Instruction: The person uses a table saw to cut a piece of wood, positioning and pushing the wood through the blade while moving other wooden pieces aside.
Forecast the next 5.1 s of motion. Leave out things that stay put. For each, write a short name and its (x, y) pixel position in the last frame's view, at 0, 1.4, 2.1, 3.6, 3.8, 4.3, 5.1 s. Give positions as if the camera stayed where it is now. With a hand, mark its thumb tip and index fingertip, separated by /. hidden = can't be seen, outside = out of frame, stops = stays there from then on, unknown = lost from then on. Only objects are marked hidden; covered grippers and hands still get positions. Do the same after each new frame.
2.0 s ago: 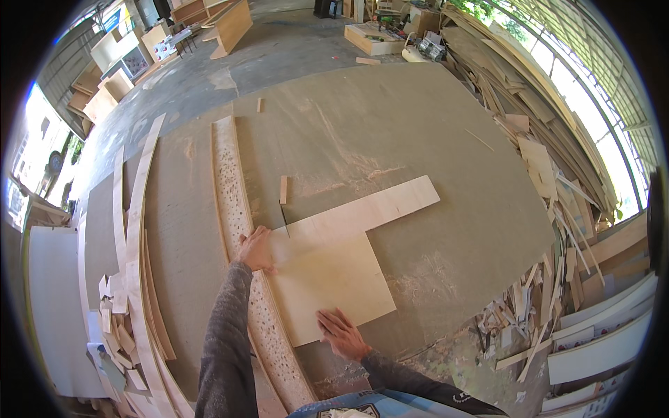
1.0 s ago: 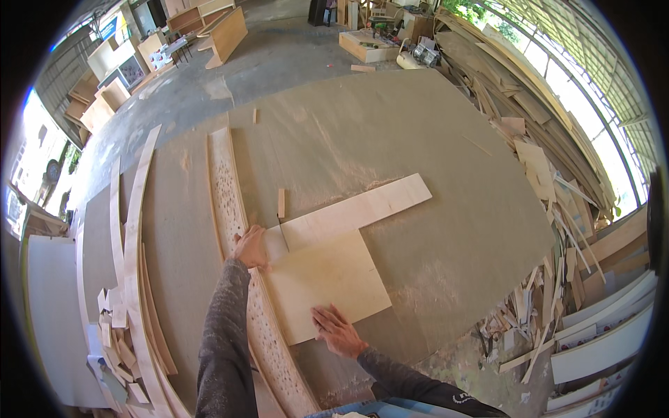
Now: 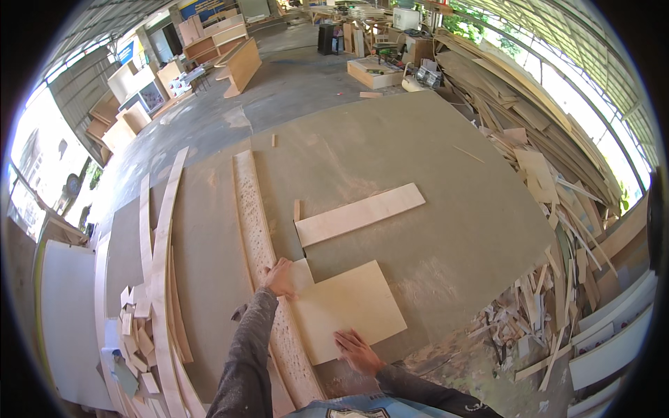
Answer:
wide plywood push board: (345, 310) (352, 332) (352, 332) (356, 330) (354, 330) (352, 331) (349, 317)
pale plywood strip: (361, 214) (361, 214) (384, 239) (364, 269) (364, 269) (360, 271) (355, 259)
left hand: (295, 298)/(292, 267) (260, 345)/(256, 342) (275, 355)/(270, 349) (302, 297)/(300, 294) (299, 293)/(298, 284) (307, 309)/(292, 284) (301, 310)/(290, 274)
right hand: (341, 357)/(336, 341) (373, 244)/(367, 228) (403, 252)/(387, 224) (359, 370)/(355, 354) (355, 377)/(353, 357) (352, 377)/(349, 359) (348, 365)/(345, 346)

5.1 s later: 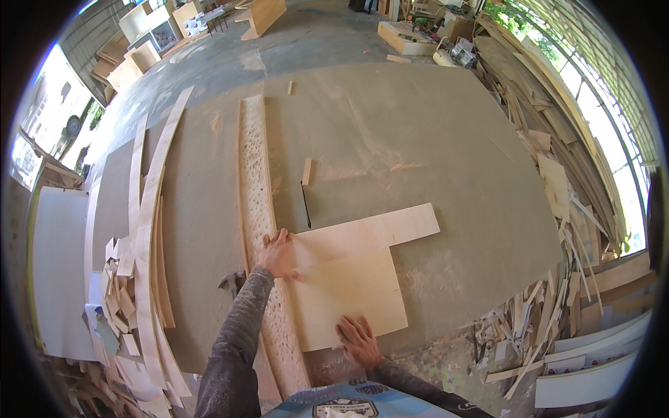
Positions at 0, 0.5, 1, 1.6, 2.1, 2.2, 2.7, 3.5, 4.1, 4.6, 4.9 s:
wide plywood push board: (347, 298) (344, 284) (341, 271) (339, 261) (336, 255) (335, 253) (337, 278) (351, 312) stops
pale plywood strip: (364, 235) (363, 220) (360, 208) (358, 198) (363, 191) (363, 191) (363, 191) (363, 191) (363, 191) (375, 194) (375, 233)
small plywood square: hidden hidden hidden hidden (290, 208) (291, 206) (294, 233) (183, 258) (122, 254) stops
left hand: (297, 282)/(289, 240) (293, 269)/(286, 227) (290, 256)/(283, 215) (289, 245)/(282, 202) (287, 237)/(280, 195) (286, 238)/(281, 195) (290, 264)/(285, 224) (173, 273)/(174, 274) (228, 313)/(225, 309) (209, 320)/(204, 315) (240, 313)/(237, 308)
right hand: (337, 348)/(338, 327) (334, 335)/(334, 314) (329, 324)/(330, 301) (326, 314)/(325, 289) (323, 307)/(323, 284) (323, 306)/(323, 282) (329, 331)/(330, 309) (383, 278)/(383, 270) (393, 214)/(395, 190) (404, 208)/(396, 182) (409, 248)/(397, 215)

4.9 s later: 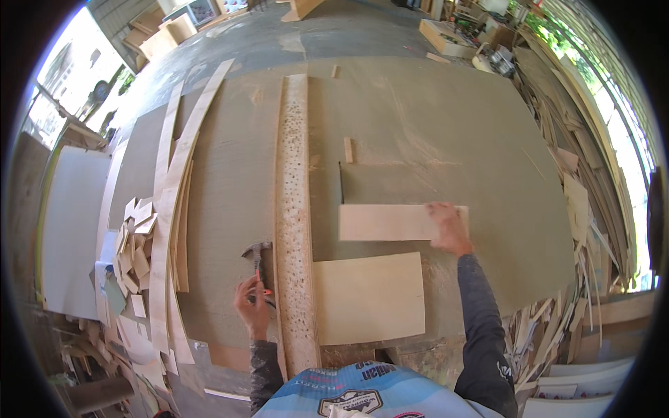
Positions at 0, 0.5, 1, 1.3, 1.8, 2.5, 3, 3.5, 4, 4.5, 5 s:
wide plywood push board: (369, 299) (369, 299) (369, 299) (369, 299) (369, 299) (371, 293) (368, 272) (366, 250) (365, 238) (368, 290) (370, 304)
pale plywood strip: (403, 223) (377, 236) (376, 236) (378, 237) (380, 237) (381, 232) (380, 208) (379, 190) (387, 180) stops
small plywood square: hidden hidden hidden hidden hidden hidden hidden hidden (323, 186) (326, 237) (290, 241)
left hand: (260, 284)/(257, 279) (335, 283)/(327, 259) (329, 274)/(324, 258) (324, 266)/(322, 235) (321, 267)/(324, 235) (322, 265)/(325, 233) (318, 242)/(319, 212) (316, 222)/(315, 192) (316, 210)/(314, 182) (316, 258)/(317, 233) (274, 246)/(272, 242)
right hand: (434, 242)/(428, 208) (401, 243)/(388, 233) (430, 240)/(438, 233) (428, 240)/(435, 233) (387, 294)/(396, 278) (356, 340)/(357, 321) (352, 320)/(352, 302) (350, 299)/(349, 281) (350, 286)/(348, 270) (357, 338)/(353, 324) (378, 303)/(378, 296)

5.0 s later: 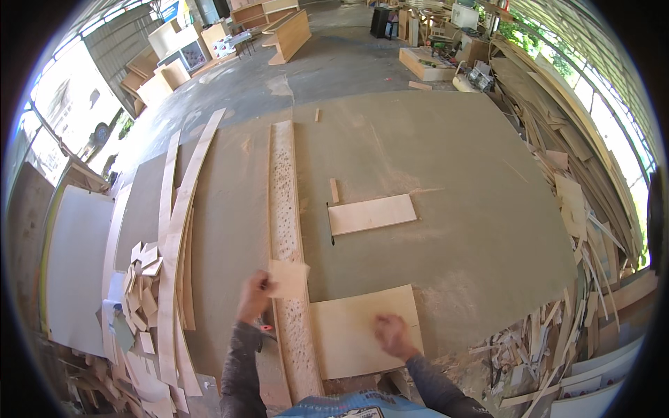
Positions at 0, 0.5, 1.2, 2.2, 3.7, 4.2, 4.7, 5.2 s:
wide plywood push board: (366, 331) (366, 331) (366, 331) (366, 331) (363, 306) (362, 288) (358, 274) (358, 278)
pale plywood strip: (373, 214) (373, 214) (389, 254) (356, 277) (352, 251) (353, 235) (357, 219) (357, 219)
small plywood square: (289, 280) (161, 264) stops
left hand: (273, 286)/(271, 282) (227, 326)/(222, 323) (276, 326)/(270, 318) (324, 311)/(318, 275) (314, 289)/(314, 257) (312, 271)/(312, 237) (309, 257)/(308, 226) (308, 260)/(306, 229)
right hand: (377, 331)/(376, 324) (410, 239)/(413, 218) (428, 263)/(418, 234) (385, 276)/(376, 266) (356, 352)/(354, 336) (352, 336)/(350, 318) (349, 321)/(346, 304) (347, 325)/(346, 307)

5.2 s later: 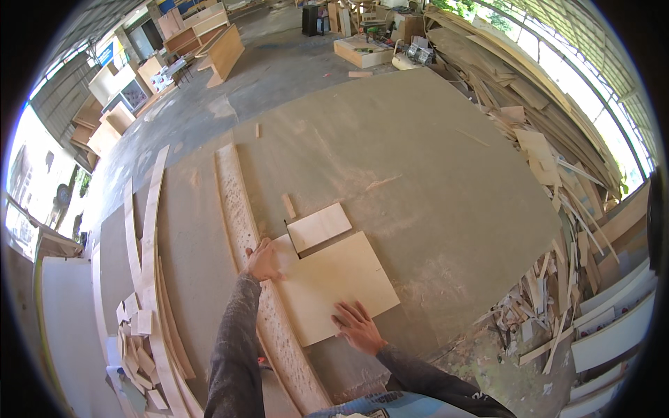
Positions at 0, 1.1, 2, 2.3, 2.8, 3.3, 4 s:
wide plywood push board: (337, 287) (357, 330) stops
pale plywood strip: (320, 227) (320, 227) (334, 228) (334, 270) (319, 287) stops
small plywood square: (283, 253) (157, 318) (137, 326) stops
left hand: (283, 281)/(273, 250) (158, 333)/(158, 330) (265, 366)/(262, 362) (281, 355)/(276, 350) (333, 333)/(313, 313) (309, 322)/(295, 281) (310, 323)/(293, 280)
right hand: (340, 336)/(333, 318) (370, 375)/(364, 360) (364, 235)/(359, 220) (368, 276)/(362, 260) (340, 286)/(336, 276) (335, 289)/(328, 276) (367, 378)/(360, 360)

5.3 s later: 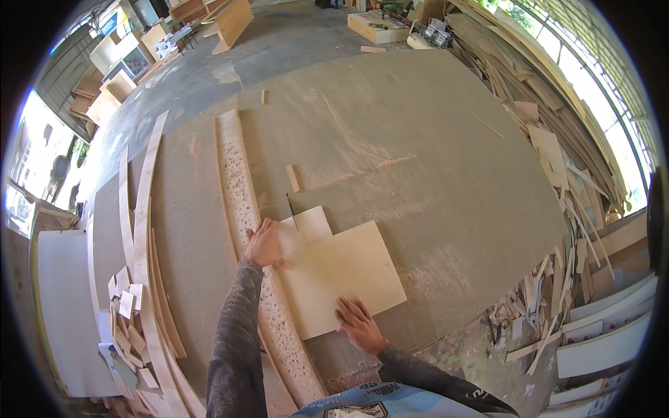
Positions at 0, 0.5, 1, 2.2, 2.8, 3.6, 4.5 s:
wide plywood push board: (343, 278) (337, 265) (343, 285) (352, 316) stops
pale plywood strip: (303, 230) (307, 213) (307, 209) (310, 205) (427, 241) hidden hidden
small plywood square: hidden (280, 222) (288, 241) (203, 353) (204, 348) hidden hidden
left hand: (285, 268)/(277, 224) (281, 256)/(270, 210) (287, 274)/(277, 229) (200, 365)/(199, 363) (204, 362)/(204, 359) (174, 334)/(164, 335) (176, 332)/(168, 327)
right hand: (340, 329)/(337, 313) (334, 316)/(330, 299) (342, 334)/(339, 317) (328, 210)/(321, 190) (440, 258)/(442, 220) (478, 314)/(487, 308) (469, 349)/(469, 347)

